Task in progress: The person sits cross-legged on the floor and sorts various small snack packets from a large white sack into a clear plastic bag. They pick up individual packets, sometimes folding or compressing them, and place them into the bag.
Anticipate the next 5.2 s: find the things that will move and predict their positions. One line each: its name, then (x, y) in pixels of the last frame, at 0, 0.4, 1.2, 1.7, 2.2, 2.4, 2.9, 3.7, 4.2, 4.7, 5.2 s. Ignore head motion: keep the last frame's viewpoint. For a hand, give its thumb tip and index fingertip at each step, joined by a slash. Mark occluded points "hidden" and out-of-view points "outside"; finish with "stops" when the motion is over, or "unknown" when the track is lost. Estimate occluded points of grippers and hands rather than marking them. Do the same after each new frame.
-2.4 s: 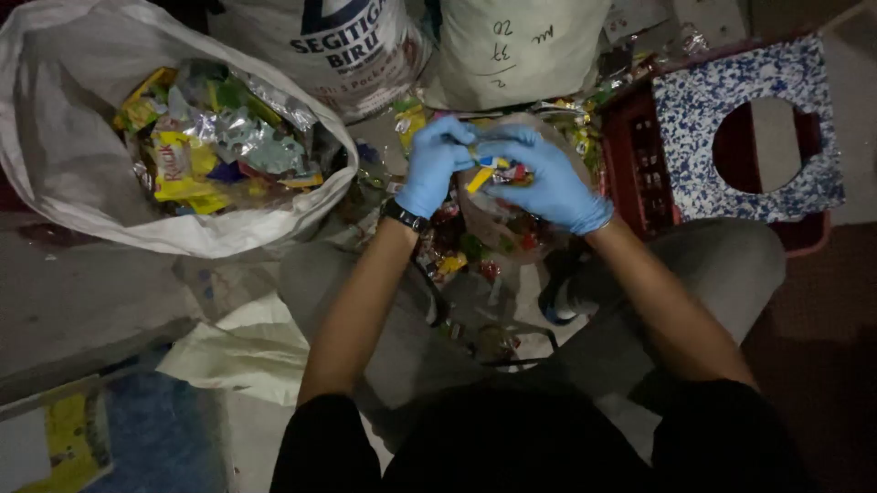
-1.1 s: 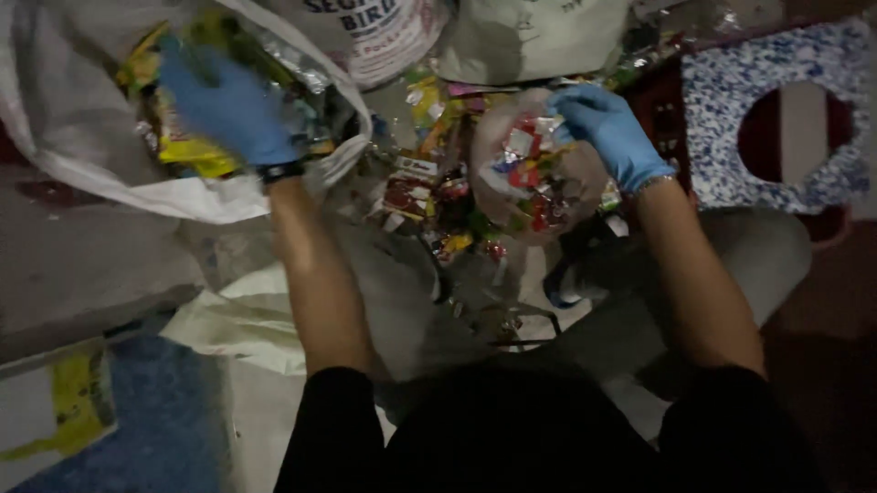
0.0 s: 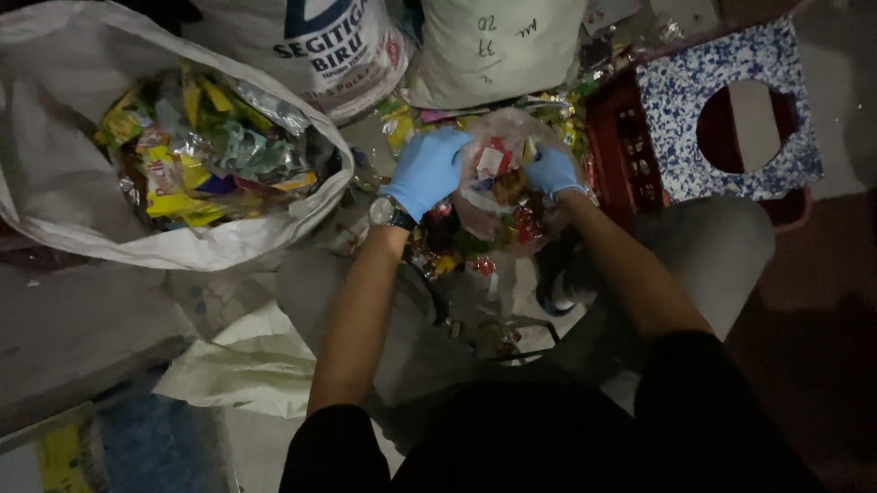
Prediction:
yellow and brown snack packet: (523, 157) (547, 145) (514, 134) (511, 147) (503, 138) (507, 140) (507, 138) (496, 145) (496, 153) (501, 135) (506, 141)
left hand: (462, 152)/(467, 149) (462, 157)/(466, 148) (507, 154)/(497, 134) (478, 121)/(490, 132) (496, 135)/(484, 118) (508, 143)/(499, 122) (510, 133)/(505, 107) (505, 151)/(500, 129) (493, 124)/(487, 105) (521, 139)/(513, 115) (498, 138)/(499, 130)
right hand: (526, 154)/(531, 156) (577, 151)/(579, 148) (529, 148)/(539, 158) (543, 134)/(528, 127) (530, 131)/(527, 100) (539, 132)/(530, 122) (541, 132)/(529, 130) (517, 155)/(514, 126) (507, 162)/(507, 146) (510, 145)/(515, 133) (523, 133)/(532, 125)

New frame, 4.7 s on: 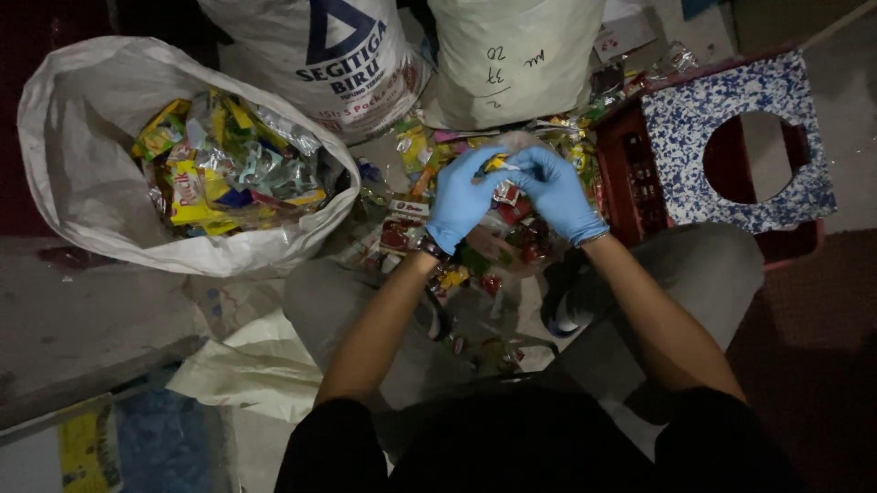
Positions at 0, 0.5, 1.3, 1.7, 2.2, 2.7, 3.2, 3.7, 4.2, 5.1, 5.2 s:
yellow and brown snack packet: (497, 164) (503, 169) (494, 167) (358, 153) (187, 136) stops
small silver foil wrapper: hidden hidden hidden hidden hidden hidden hidden (512, 174) (495, 168) (303, 87) (213, 99)
left hand: (512, 172)/(505, 149) (492, 168)/(494, 160) (502, 175)/(496, 163) (275, 127)/(267, 98) (245, 110)/(217, 90) (452, 180)/(450, 177) (457, 192)/(453, 191) (466, 192)/(462, 184) (486, 155)/(486, 141) (290, 99)/(287, 74) (196, 115)/(183, 97)
right hand: (503, 175)/(508, 164) (517, 164)/(525, 157) (496, 180)/(513, 174) (509, 174)/(505, 185) (522, 180)/(519, 163) (527, 181)/(536, 163) (534, 174)/(535, 180) (531, 183)/(536, 179) (510, 151)/(509, 153) (506, 168)/(504, 164) (506, 202)/(506, 202)

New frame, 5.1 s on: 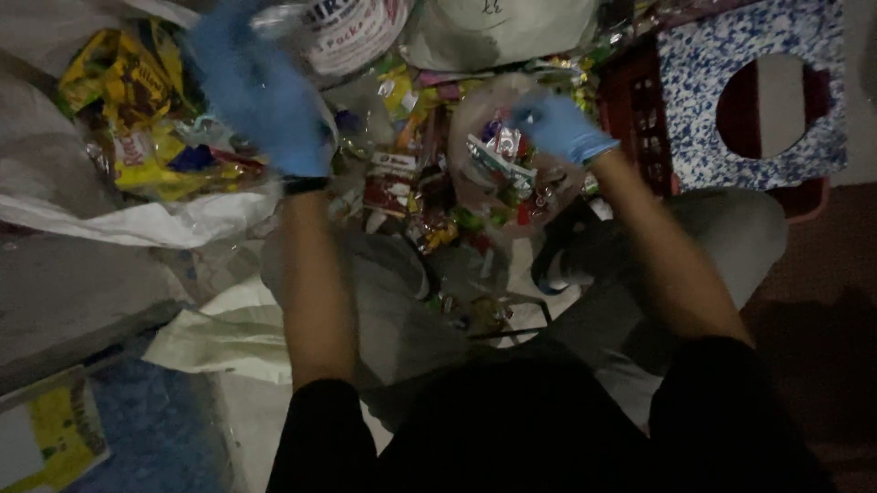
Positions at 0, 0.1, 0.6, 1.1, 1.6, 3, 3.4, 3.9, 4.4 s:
small silver foil wrapper: (274, 22) (163, 37) hidden hidden hidden hidden hidden hidden hidden
crumpled silver foil wrapper: hidden hidden (498, 150) (529, 124) (516, 140) (501, 122) (505, 132) (510, 124) (485, 132)
thin wrapper strip: (499, 157) (499, 157) (503, 114) (599, 34) outside outside hidden hidden hidden
left hand: (259, 37)/(252, 4) (143, 59)/(123, 34) (399, 95)/(403, 54) (547, 148)/(536, 96) (502, 125)/(510, 108) (484, 108)/(485, 74) (503, 106)/(505, 54) (504, 124)/(503, 93) (490, 133)/(480, 102)
right hand: (514, 124)/(511, 120) (511, 163)/(511, 163) (512, 153)/(511, 147) (550, 84)/(544, 66) (583, 57)/(577, 43) (487, 152)/(495, 78) (514, 117)/(504, 101) (520, 121)/(524, 97) (510, 138)/(493, 99)

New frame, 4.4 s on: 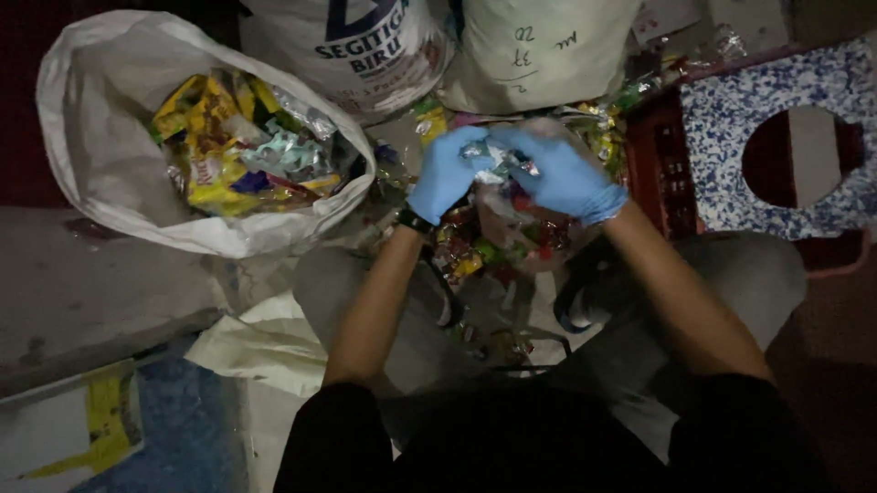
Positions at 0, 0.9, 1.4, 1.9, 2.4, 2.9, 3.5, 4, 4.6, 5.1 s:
crumpled silver foil wrapper: (493, 160) hidden hidden (195, 109) (195, 109) (195, 109) (195, 109) hidden hidden hidden
red sachet: hidden hidden hidden hidden (548, 168) (525, 159) (459, 104) (188, 131) (178, 107) (178, 107)
white and silver sachet: hidden hidden hidden hidden hidden hidden (546, 137) (523, 142) (513, 152) (505, 147)
left hand: (496, 161)/(487, 133) (255, 155)/(254, 131) (260, 112)/(226, 71) (459, 161)/(471, 151) (492, 166)/(488, 146) (518, 162)/(508, 152) (440, 116)/(433, 98) (214, 146)/(148, 140) (508, 149)/(506, 140) (493, 139)/(500, 128)
right hand: (510, 165)/(494, 130) (541, 163)/(536, 142) (531, 200)/(527, 171) (527, 190)/(518, 173) (542, 148)/(542, 144) (525, 154)/(527, 124) (560, 134)/(559, 119) (540, 140)/(536, 129) (520, 141)/(523, 136) (529, 141)/(526, 138)

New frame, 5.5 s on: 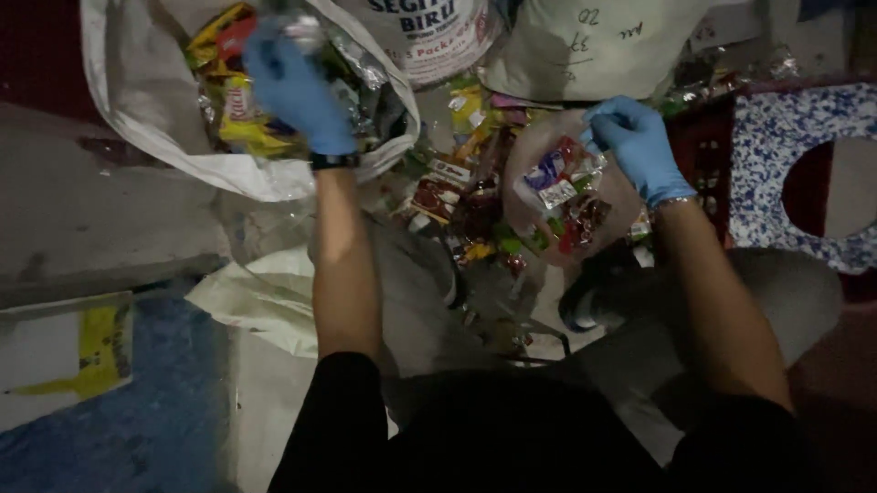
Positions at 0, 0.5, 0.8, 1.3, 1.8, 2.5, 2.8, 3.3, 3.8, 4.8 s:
orange foil snack wrapper: hidden hidden (580, 154) (574, 137) (562, 112) (561, 121) (562, 121) (552, 130) (547, 128) (541, 127)
left hand: (282, 39)/(283, 24) (417, 56)/(417, 9) (495, 92)/(512, 82) (517, 113)/(524, 76) (565, 134)/(549, 102) (570, 134)/(558, 102) (550, 119)/(547, 103) (534, 115)/(537, 95) (533, 114)/(530, 89) (531, 106)/(536, 92)
right hand: (600, 123)/(589, 119) (578, 171)/(586, 167) (592, 209)/(581, 184) (591, 143)/(590, 113) (592, 131)/(588, 98) (576, 131)/(574, 109) (578, 142)/(575, 110) (587, 139)/(580, 111) (570, 153)/(571, 99) (546, 167)/(581, 71)

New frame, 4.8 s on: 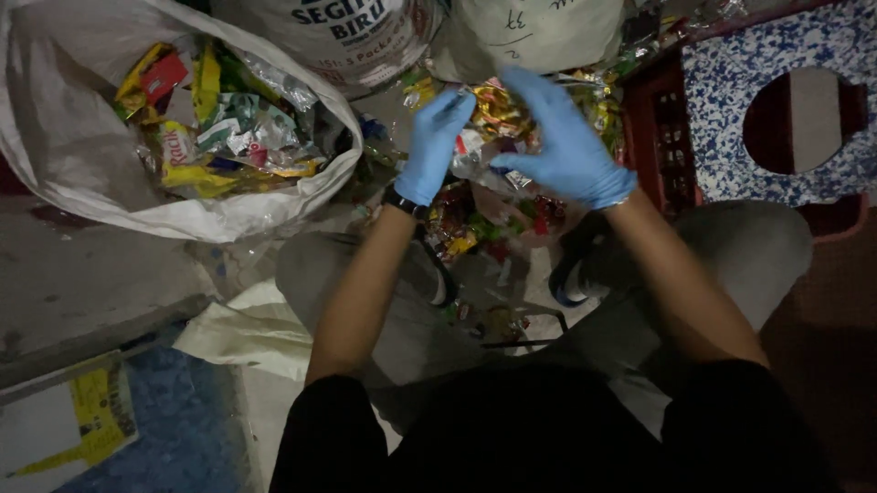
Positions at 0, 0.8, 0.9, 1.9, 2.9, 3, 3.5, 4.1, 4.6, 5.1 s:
orange foil snack wrapper: (486, 123) (509, 139) (510, 140) (527, 143) (420, 103) (404, 100) (465, 120) (483, 137) (524, 126) (501, 131)
left hand: (469, 107)/(473, 92) (495, 140)/(492, 96) (499, 128)/(493, 104) (529, 182)/(542, 102) (401, 104)/(420, 98) (390, 100)/(409, 105) (459, 119)/(463, 107) (477, 140)/(474, 120) (523, 158)/(527, 92) (485, 136)/(498, 104)
right hand: (487, 169)/(502, 69) (521, 133)/(502, 112) (520, 123)/(504, 113) (531, 116)/(519, 103) (568, 77)/(540, 92) (570, 76)/(540, 93) (504, 143)/(490, 106) (491, 164)/(481, 116) (521, 114)/(531, 116) (519, 127)/(509, 122)

